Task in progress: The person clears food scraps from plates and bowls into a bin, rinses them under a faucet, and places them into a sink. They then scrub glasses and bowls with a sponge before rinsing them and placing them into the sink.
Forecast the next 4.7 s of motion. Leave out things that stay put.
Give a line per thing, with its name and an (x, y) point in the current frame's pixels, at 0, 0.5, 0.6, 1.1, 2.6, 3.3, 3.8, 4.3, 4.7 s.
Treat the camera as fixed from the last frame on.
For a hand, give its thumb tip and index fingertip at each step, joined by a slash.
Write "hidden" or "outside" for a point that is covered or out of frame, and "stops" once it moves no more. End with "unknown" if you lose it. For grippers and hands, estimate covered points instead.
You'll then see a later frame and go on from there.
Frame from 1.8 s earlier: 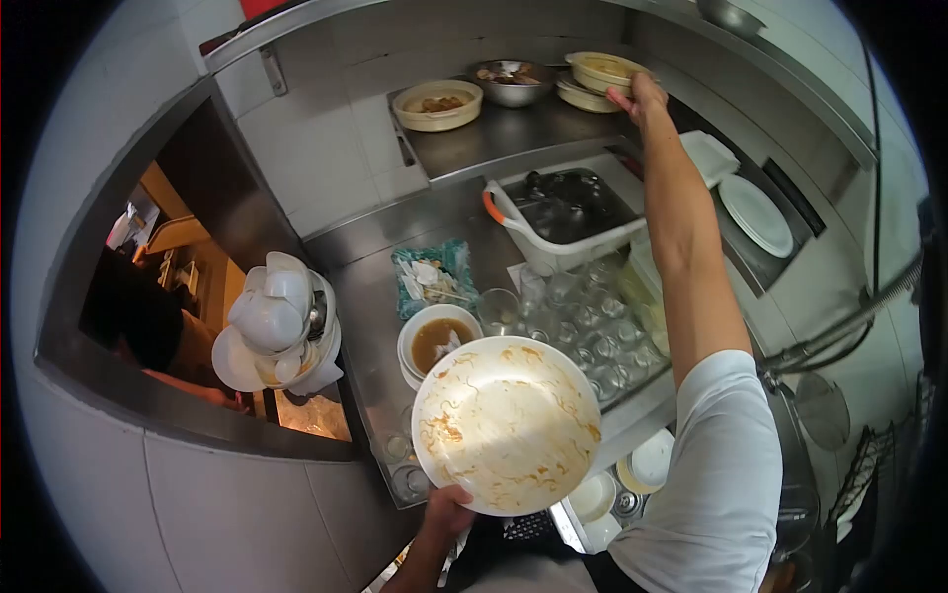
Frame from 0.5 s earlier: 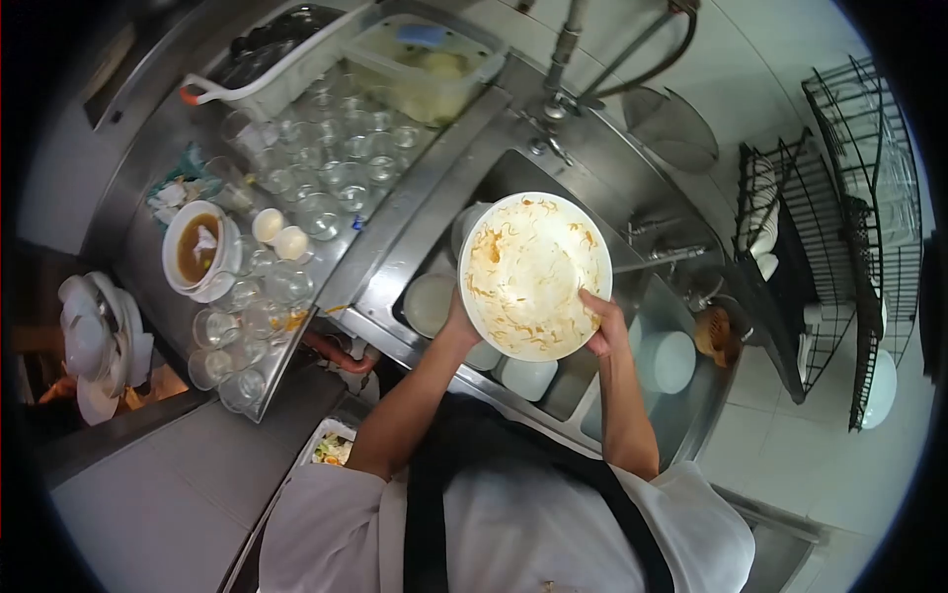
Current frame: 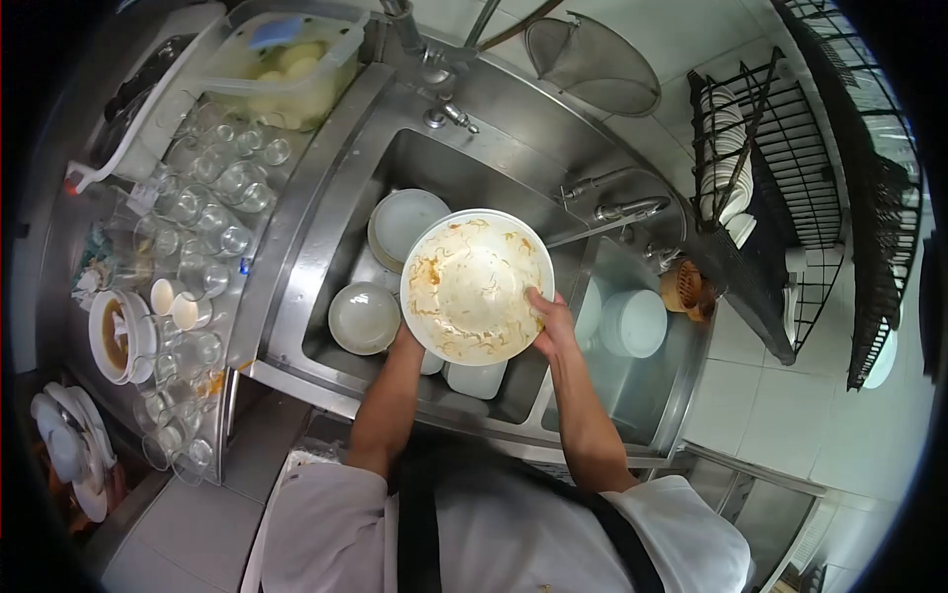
sauce-stained white plates: (477, 288) (492, 283) (498, 285) (519, 297) (560, 337) (572, 347) (516, 382) (508, 344) (502, 256)
round white plate: hidden (457, 247) (458, 244) (495, 255) stops
white oval plate: hidden (501, 230) (501, 230) hidden hidden (438, 241) outside hidden hidden
left hand: (431, 265)/(451, 256) (441, 264)/(447, 256) (446, 259)/(447, 251) (474, 251)/(462, 236) (479, 242)/(482, 229) (407, 246)/(393, 235) unknown
right hand: (530, 290)/(526, 279) (527, 311)/(527, 297) (529, 322)/(529, 308) (564, 344)/(561, 330) (596, 382)/(595, 364) (593, 387)/(591, 371) (548, 413)/(542, 381) (538, 372)/(539, 348) (534, 291)/(535, 277)

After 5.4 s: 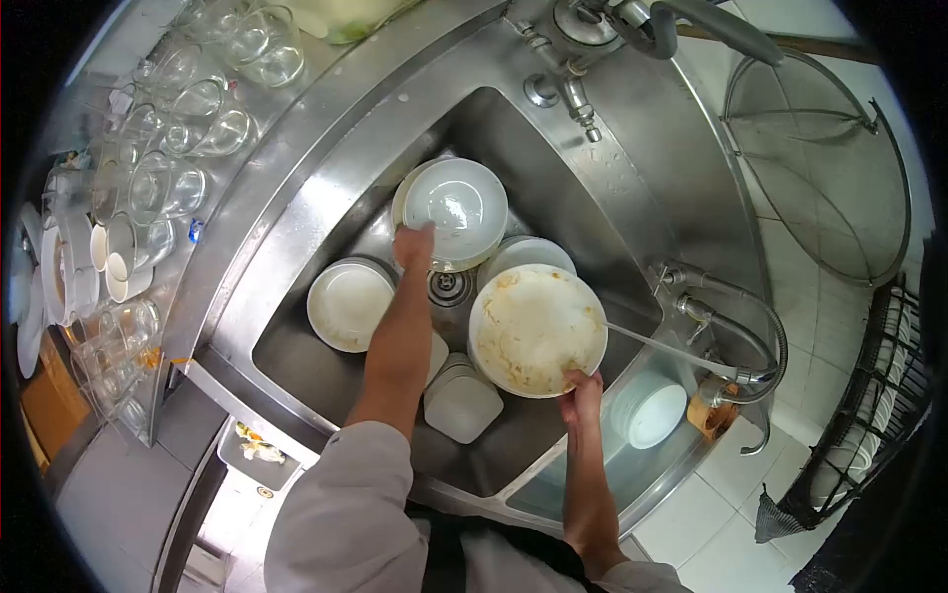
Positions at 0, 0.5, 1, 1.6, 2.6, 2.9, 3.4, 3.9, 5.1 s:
sauce-stained white plates: (538, 331) (515, 328) (466, 303) (447, 237) (407, 269) (407, 269) hidden hidden hidden
shallow white bowls: (455, 211) (469, 207) (468, 195) (457, 199) (427, 234) stops
green and blue sponge: outside outside outside outside outside outside outside outside (128, 369)
left hand: (432, 226)/(407, 225) (433, 228)/(430, 217) (433, 221)/(439, 208) (421, 228)/(417, 205) (241, 495)/(218, 480) (243, 481)/(241, 472) (66, 425)/(58, 421) (69, 421)/(61, 413) (129, 418)/(113, 417)
right hand: (567, 373)/(574, 348) (555, 367)/(557, 341) (507, 337)/(511, 308) (471, 272)/(469, 265) (611, 449)/(605, 445) (636, 443)/(629, 429) (122, 298)/(120, 271) unknown

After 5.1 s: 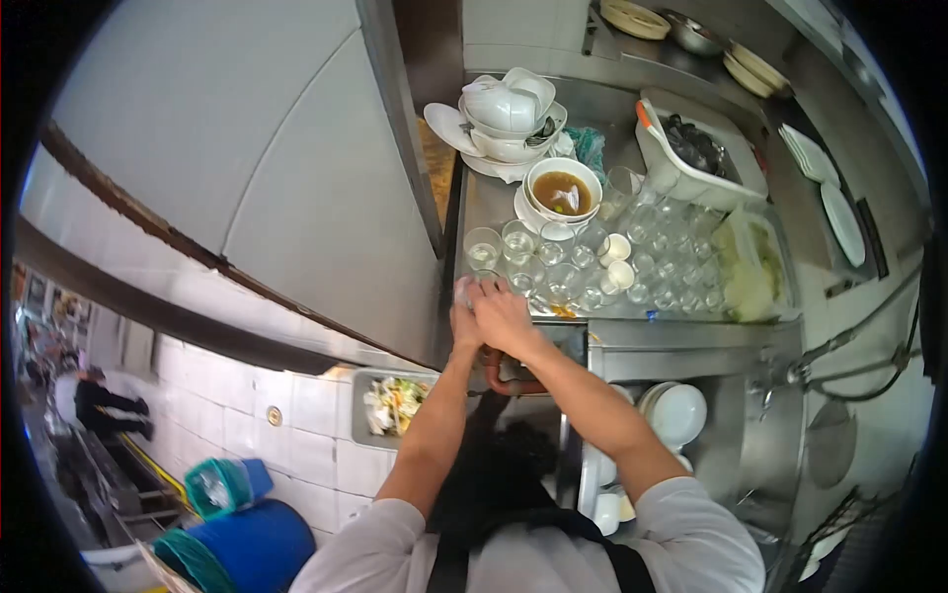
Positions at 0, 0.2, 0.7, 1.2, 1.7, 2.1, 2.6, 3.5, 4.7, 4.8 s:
green and blue sponge: (533, 288) (465, 299) (486, 296) (488, 241) (489, 189) (499, 291) (534, 225) (521, 290) (555, 241) (572, 210)
clear drinking glass: (480, 292) (471, 299) (487, 308) (476, 289) (483, 228) (488, 214) stops
clear drinking glass: (481, 248) (481, 248) (481, 248) (483, 245) (501, 183) (498, 292) (477, 292) (476, 257) stops
clear drinking glass: hidden hidden hidden hidden hidden (554, 242) (534, 236) (517, 303) (472, 292) (472, 292)
clear drinking glass: (517, 240) (517, 240) (517, 240) (517, 240) (517, 240) (517, 240) (517, 240) (517, 240) (552, 254) (557, 254)
left hand: (496, 299)/(466, 272) (477, 298)/(470, 280) (476, 275)/(495, 280) (498, 297)/(460, 272) (481, 245)/(451, 218) (489, 255)/(503, 270) (454, 255)/(480, 261) (500, 269)/(526, 288) (555, 218)/(565, 232) (564, 233)/(563, 225)
right hand: (485, 309)/(476, 288) (476, 314)/(478, 301) (476, 296)/(492, 288) (472, 261)/(477, 251) (485, 202)/(496, 190) (496, 302)/(496, 282) (517, 235)/(533, 224) (507, 299)/(518, 285) (548, 215)/(556, 212) (584, 198)/(582, 203)

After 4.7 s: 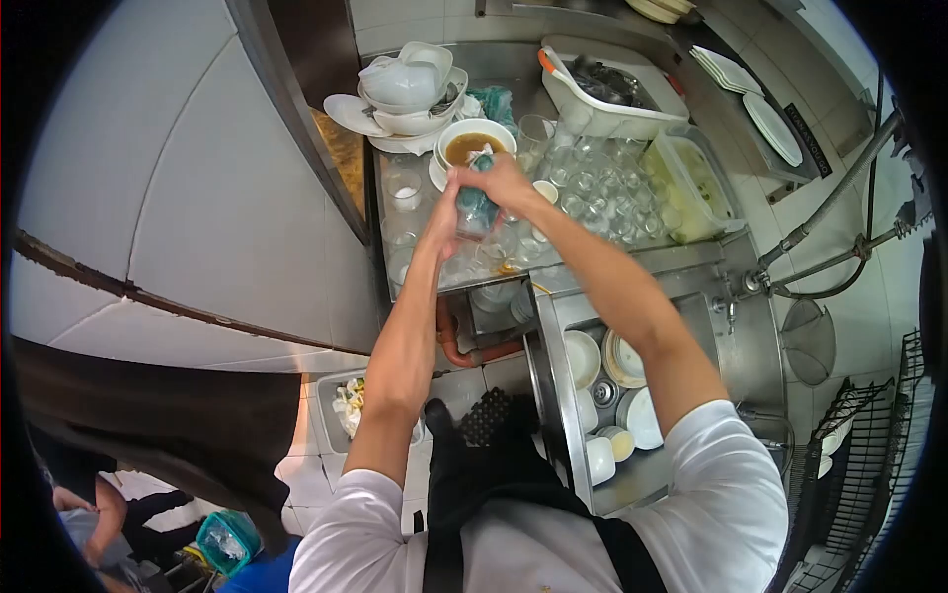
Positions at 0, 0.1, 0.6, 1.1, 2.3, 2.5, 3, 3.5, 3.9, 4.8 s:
green and blue sponge: (476, 200) (487, 166) (524, 193) (561, 222) (478, 193) (467, 189) (539, 194) (546, 209) (552, 221) (559, 230)
clear drinking glass: (474, 212) (479, 211) (434, 218) stops
clear drinking glass: hidden hidden (493, 241) (542, 236) (444, 250) stops
clear drinking glass: hidden hidden (481, 201) (481, 201) (481, 202) (476, 201) (533, 207) (482, 210) (472, 220) (472, 220)
clear drinking glass: hidden hidden hidden hidden hidden hidden hidden (537, 235) (544, 225) (438, 181)
left hand: (468, 175)/(483, 187) (479, 187)/(478, 181) (458, 221)/(436, 209) (544, 195)/(556, 213) (467, 272)/(456, 245) (462, 241)/(450, 218) (522, 182)/(530, 185) (499, 224)/(478, 204) (533, 192)/(534, 199) (460, 193)/(438, 186)
right hand: (460, 174)/(469, 170) (494, 150)/(495, 156) (483, 259)/(489, 243) (549, 227)/(552, 215) (471, 218)/(470, 207) (469, 203)/(474, 192) (527, 186)/(534, 176) (530, 261)/(533, 244) (542, 228)/(540, 215) (510, 215)/(509, 204)

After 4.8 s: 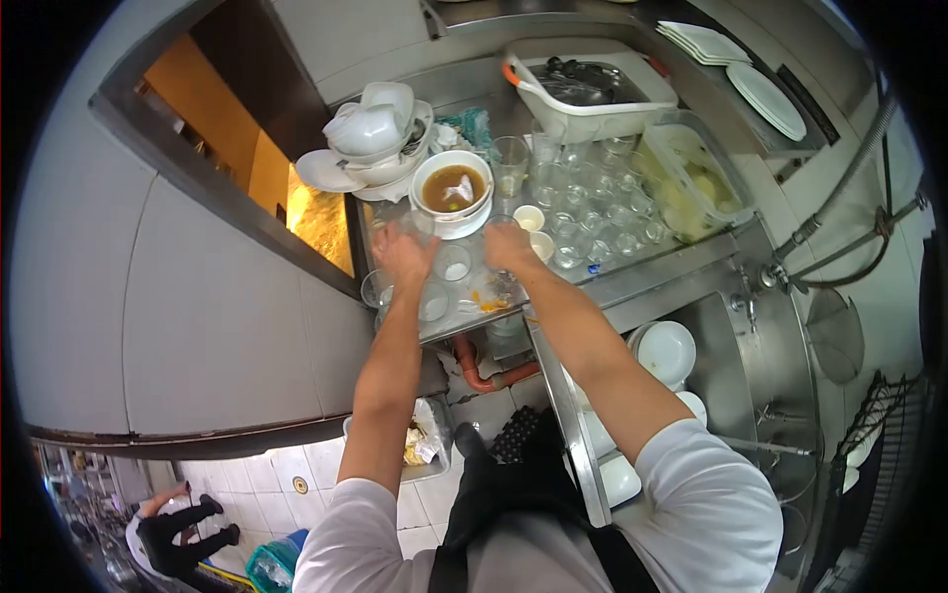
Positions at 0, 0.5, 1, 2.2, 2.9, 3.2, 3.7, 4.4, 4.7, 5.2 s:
green and blue sponge: (532, 270) (539, 273) hidden (604, 243) (717, 154) (709, 166) (695, 188) (669, 224) (658, 226) (636, 232)
clear drinking glass: (501, 237) (532, 276) (497, 243) (491, 233) stops
clear drinking glass: hidden hidden (569, 259) (514, 270) stops
clear drinking glass: hidden hidden hidden (611, 249) (630, 252) (567, 261) (557, 262) stops
clear drinking glass: hidden hidden hidden hidden (577, 211) (577, 211) (564, 214) (644, 262) (572, 234) (571, 239)
left hand: (436, 240)/(414, 235) (528, 245)/(529, 245) (518, 250)/(495, 233) (559, 282)/(529, 255) (645, 251)/(629, 228) (587, 279)/(567, 270) (565, 273)/(563, 245) (662, 250)/(642, 234) (598, 258)/(582, 242) (633, 205)/(630, 221)
right hand: (493, 251)/(492, 239) (529, 288)/(532, 268) (563, 260)/(572, 247) (604, 259)/(608, 241) (705, 151)/(713, 156) (698, 179)/(700, 167) (556, 226)/(558, 215) (687, 200)/(677, 201) (626, 246)/(630, 234) (629, 233)/(628, 220)

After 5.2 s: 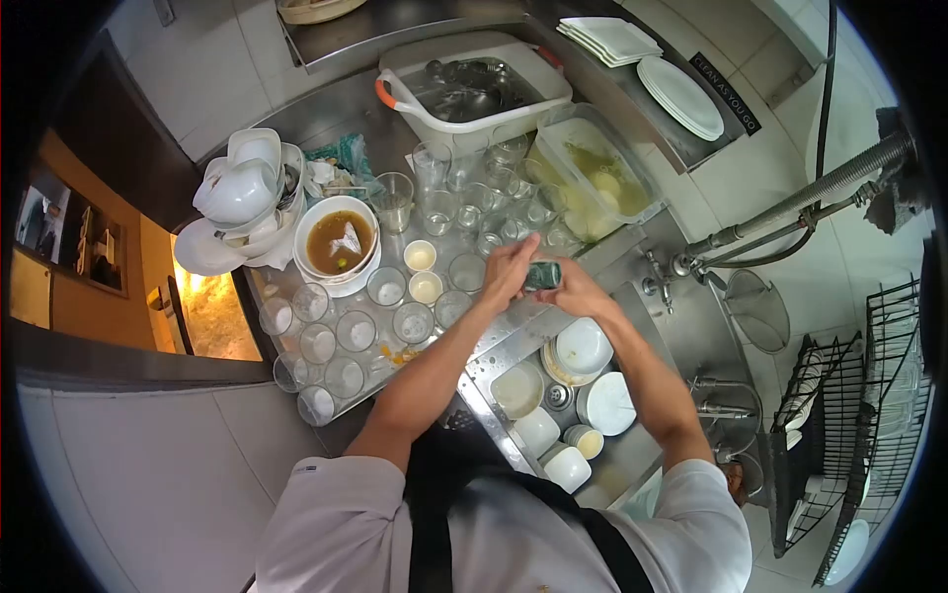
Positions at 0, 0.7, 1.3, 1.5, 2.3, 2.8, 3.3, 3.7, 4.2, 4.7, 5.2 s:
green and blue sponge: (542, 274) (490, 248) (556, 267) (579, 250) (421, 214) (467, 191) (538, 174) (529, 184) (517, 199) (511, 211) (506, 221)
clear drinking glass: (536, 276) (450, 236) (444, 250) (444, 250) (444, 250) (444, 250) (444, 250) (444, 250) (444, 250) (444, 250) hidden
clear drinking glass: hidden (501, 244) (548, 266) (563, 269) (469, 285) (456, 314) stops
clear drinking glass: hidden hidden (442, 214) (442, 214) (434, 214) (464, 197) (527, 218) (478, 275) stops
clear drinking glass: hidden hidden hidden hidden hidden hidden hidden (475, 211) (511, 202) (527, 184) (463, 205)
left hand: (536, 240)/(532, 249) (472, 249)/(450, 250) (549, 231)/(549, 248) (565, 223)/(578, 232) (503, 282)/(501, 255) (458, 218)/(450, 201) (529, 218)/(517, 203) (494, 253)/(479, 249) (500, 186)/(498, 183) (543, 187)/(523, 180) (483, 215)/(470, 210)
right hand: (535, 278)/(532, 261) (499, 254)/(497, 245) (547, 281)/(543, 262) (569, 235)/(572, 232) (435, 222)/(427, 208) (452, 206)/(459, 200) (534, 158)/(532, 161) (461, 214)/(469, 206) (505, 195)/(502, 194) (609, 170)/(615, 166) (519, 224)/(519, 214)

